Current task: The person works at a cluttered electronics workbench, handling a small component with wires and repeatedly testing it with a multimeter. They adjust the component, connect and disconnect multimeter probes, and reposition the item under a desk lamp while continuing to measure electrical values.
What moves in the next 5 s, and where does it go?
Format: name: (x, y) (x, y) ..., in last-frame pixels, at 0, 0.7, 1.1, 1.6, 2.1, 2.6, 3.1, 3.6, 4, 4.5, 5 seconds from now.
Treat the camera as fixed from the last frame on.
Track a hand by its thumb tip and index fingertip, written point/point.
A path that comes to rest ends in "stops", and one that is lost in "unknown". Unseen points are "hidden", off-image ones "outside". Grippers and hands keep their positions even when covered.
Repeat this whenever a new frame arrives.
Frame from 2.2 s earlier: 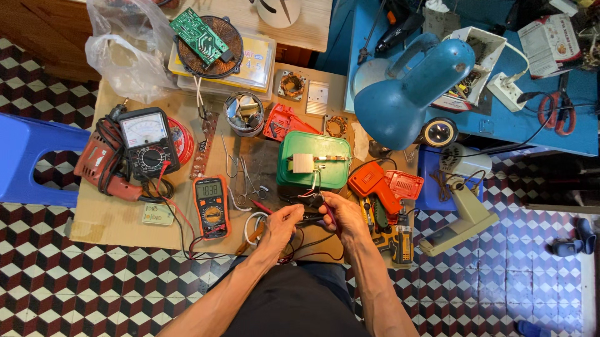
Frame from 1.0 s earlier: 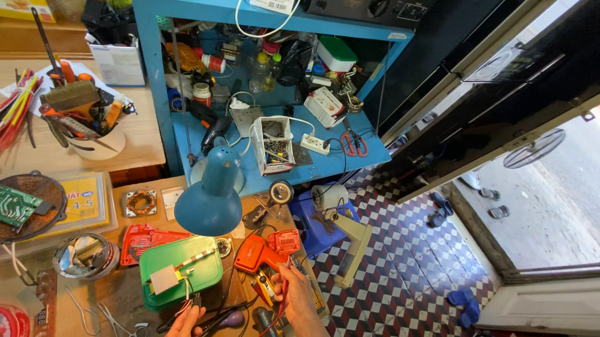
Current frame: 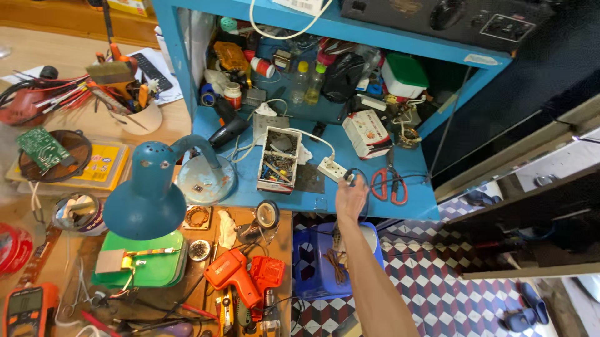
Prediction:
red multimeter probe: (197, 311) (197, 311) (197, 311) (197, 311) (197, 311) (197, 311) (197, 311) (197, 311) (179, 314) (177, 314) (205, 316)
long black power cable: (364, 180) (341, 166) (343, 161) (355, 178) (353, 193) (354, 204) (356, 197) (350, 198) (350, 193) stops
left hand: (224, 318)/(220, 314) outside outside outside outside outside outside outside outside outside outside
right hand: (343, 181)/(359, 176) (332, 167)/(336, 166) (333, 164)/(338, 161) (323, 201)/(329, 187) (332, 221)/(339, 227) (344, 229)/(338, 237) (335, 225)/(327, 230) (290, 264)/(292, 259) (175, 334)/(179, 323) (166, 325)/(177, 314) (185, 330)/(191, 320)

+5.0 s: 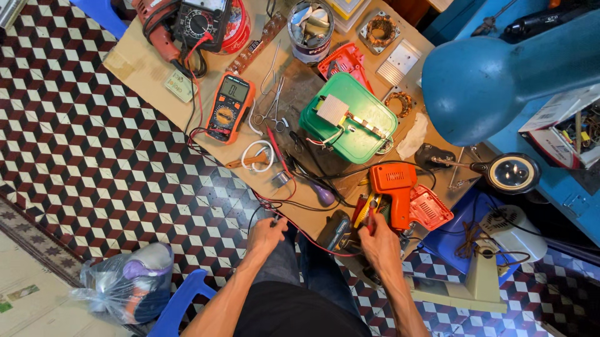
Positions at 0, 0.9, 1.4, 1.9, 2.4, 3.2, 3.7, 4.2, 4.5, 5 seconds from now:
red multimeter probe: (371, 221) (374, 262) (379, 261) (382, 264) (384, 260) (344, 218) (345, 210) (321, 202) (328, 188) (352, 156)
black multimeter probe: (275, 221) (336, 215) (337, 196) (327, 185) (335, 190) (340, 260) (298, 224) (286, 196) (284, 185) (281, 184)
black soldering gun cord with plug: hidden (340, 193) (340, 193) (338, 191) (342, 198) (333, 236) (325, 226) (296, 198) (290, 184) (286, 186)
left hand: (284, 219)/(283, 228) (337, 220)/(333, 211) (349, 197)/(348, 202) (327, 177)/(329, 182) (330, 177)/(331, 180) (360, 264)/(356, 249) (307, 211)/(315, 209) (294, 188)/(299, 191) (295, 176)/(299, 178) (290, 178)/(296, 182)
right hand: (365, 226)/(371, 221) (364, 269)/(359, 263) (368, 270)/(363, 264) (370, 273)/(366, 268) (373, 269)/(368, 262) (341, 244)/(335, 228) (337, 223)/(330, 228) (307, 208)/(302, 211) (323, 191)/(315, 196) (345, 158)/(348, 144)

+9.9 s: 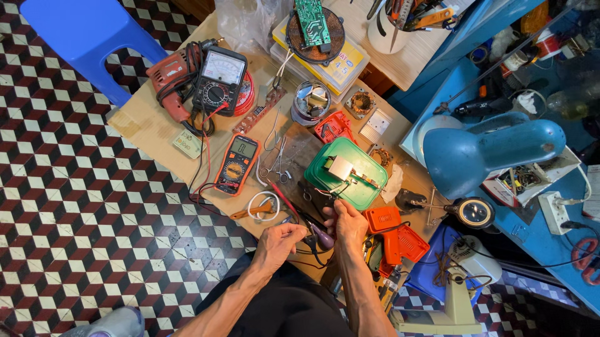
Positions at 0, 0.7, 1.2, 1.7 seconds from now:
red multimeter probe: (336, 210) (341, 214) (346, 220) (345, 221)

